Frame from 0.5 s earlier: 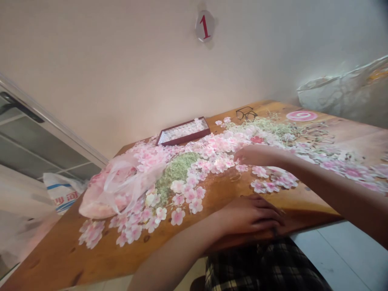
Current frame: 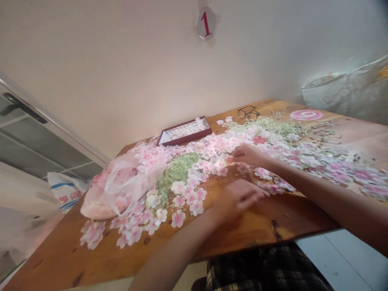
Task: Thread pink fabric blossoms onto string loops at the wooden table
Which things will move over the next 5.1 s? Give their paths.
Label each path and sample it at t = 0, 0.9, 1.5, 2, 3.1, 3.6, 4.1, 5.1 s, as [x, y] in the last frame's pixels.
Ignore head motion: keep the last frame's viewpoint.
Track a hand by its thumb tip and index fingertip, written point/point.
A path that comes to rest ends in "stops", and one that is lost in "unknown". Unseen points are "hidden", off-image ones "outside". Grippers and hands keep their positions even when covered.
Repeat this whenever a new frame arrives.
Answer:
pink fabric blossom: [222, 168] [221, 166] [222, 167] [222, 168] [222, 179] stops
left hand: [261, 196]/[268, 197] [220, 162]/[222, 167] [217, 162]/[220, 161] [219, 163]/[221, 165] [219, 163]/[217, 168] [219, 163]/[224, 162] [219, 162]/[217, 163] [212, 159]/[211, 157]
right hand: [232, 160]/[234, 161] [224, 164]/[226, 167] [226, 163]/[223, 157] [227, 161]/[223, 160] [224, 162]/[226, 167] [223, 166]/[220, 160] [224, 164]/[227, 163] [228, 157]/[233, 161]

